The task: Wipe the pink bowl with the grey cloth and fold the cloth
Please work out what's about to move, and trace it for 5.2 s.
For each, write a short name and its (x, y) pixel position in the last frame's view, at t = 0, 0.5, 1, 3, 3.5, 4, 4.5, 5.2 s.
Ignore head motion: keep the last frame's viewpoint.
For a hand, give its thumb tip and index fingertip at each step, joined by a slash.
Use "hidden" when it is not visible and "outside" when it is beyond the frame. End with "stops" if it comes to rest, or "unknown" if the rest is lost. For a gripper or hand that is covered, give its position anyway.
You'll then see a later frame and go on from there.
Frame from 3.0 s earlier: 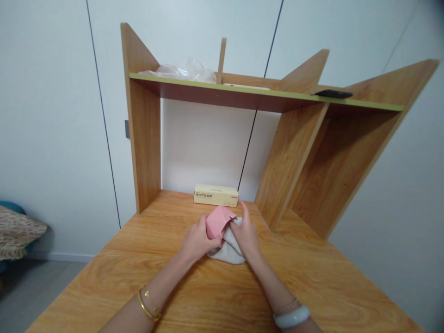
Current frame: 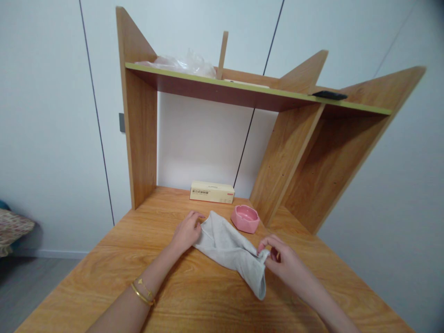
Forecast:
grey cloth: (230, 250) (237, 277) (238, 276) (226, 283) (205, 251) (218, 251) (234, 249) (258, 245)
left hand: (197, 226)/(205, 221) (201, 230)/(207, 229) (209, 229)/(205, 229) (214, 246)/(212, 243) (186, 207)/(187, 210) (189, 210)/(189, 214) (201, 218)/(201, 230) (199, 227)/(199, 235)
right hand: (266, 258)/(259, 256) (291, 280)/(282, 272) (279, 282)/(284, 290) (256, 306)/(252, 308) (197, 231)/(194, 228) (230, 240)/(233, 239) unknown

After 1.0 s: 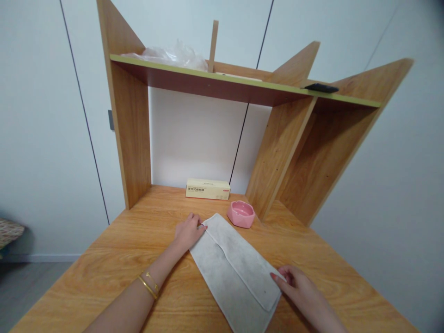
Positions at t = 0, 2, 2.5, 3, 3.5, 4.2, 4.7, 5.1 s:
grey cloth: (234, 270) (220, 279) (200, 248) (213, 246) (228, 241) (253, 232) stops
left hand: (204, 226)/(201, 226) (209, 243)/(207, 239) (181, 205)/(182, 208) (183, 208)/(184, 211) (196, 216)/(196, 227) (195, 224)/(194, 232) stops
right hand: (273, 274)/(278, 281) (251, 299)/(247, 301) (192, 228)/(189, 225) (226, 235)/(229, 235) unknown

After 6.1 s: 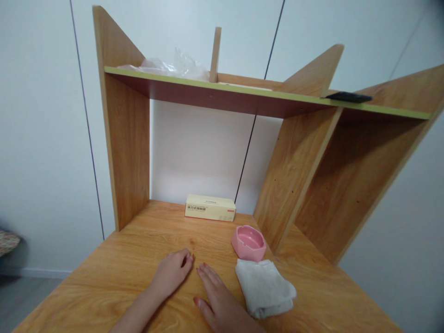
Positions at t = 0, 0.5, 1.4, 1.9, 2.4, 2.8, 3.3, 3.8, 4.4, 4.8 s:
pink faceted bowl: (248, 243) (248, 243) (246, 244) (169, 232) (163, 228) stops
grey cloth: (264, 288) (264, 288) (264, 288) (264, 288) (264, 288) (271, 279) (182, 264) (151, 266) stops
left hand: (191, 258)/(190, 270) (190, 257)/(189, 268) (191, 261)/(190, 268) (201, 282)/(201, 291) (201, 284)/(200, 293) (215, 316)/(217, 326) unknown
right hand: (200, 307)/(198, 272) (201, 307)/(198, 273) (261, 240)/(257, 242) (185, 229)/(181, 228) (186, 226)/(189, 222) (248, 288)/(234, 262) (156, 264)/(158, 242) (155, 243)/(158, 233) (216, 270)/(221, 252) (217, 269)/(222, 252)

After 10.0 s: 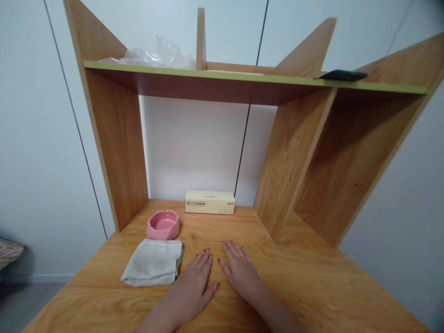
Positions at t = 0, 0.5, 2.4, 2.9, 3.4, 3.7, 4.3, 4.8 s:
pink faceted bowl: (164, 225) (164, 225) hidden (162, 225) (188, 231) (199, 240) (199, 244) (213, 252)
grey cloth: (153, 263) (153, 263) (240, 250) (250, 243) (266, 233) (240, 235) (221, 241) (234, 242)
right hand: (221, 260)/(223, 246) (221, 260)/(223, 245) (263, 242)/(256, 237) (263, 231)/(264, 231) (271, 210)/(269, 210) (235, 215)/(232, 213) (214, 242)/(217, 232) (225, 240)/(225, 227)

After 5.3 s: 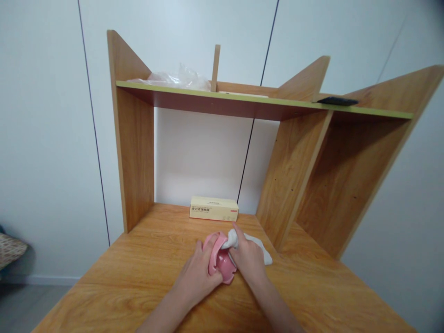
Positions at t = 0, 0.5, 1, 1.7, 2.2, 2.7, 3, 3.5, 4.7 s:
pink faceted bowl: (220, 258) (219, 242) (215, 248) (218, 253) (216, 244) (216, 248) (217, 247) (217, 252) (213, 244)
grey cloth: (241, 245) (241, 250) (242, 250) (243, 250) (241, 248) (235, 252) (238, 254) (244, 250) (236, 256)
left hand: (218, 272)/(219, 236) (221, 264)/(202, 228) (214, 268)/(206, 231) (215, 271)/(211, 232) (216, 259)/(199, 227) (216, 266)/(209, 241) (219, 266)/(210, 243) (218, 264)/(211, 242) (216, 263)/(207, 238)
right hand: (232, 247)/(232, 230) (230, 244)/(224, 242) (230, 247)/(232, 230) (231, 248)/(233, 229) (230, 244)/(227, 236) (231, 244)/(234, 232) (228, 245)/(229, 237) (229, 245)/(236, 228) (229, 247)/(233, 231)

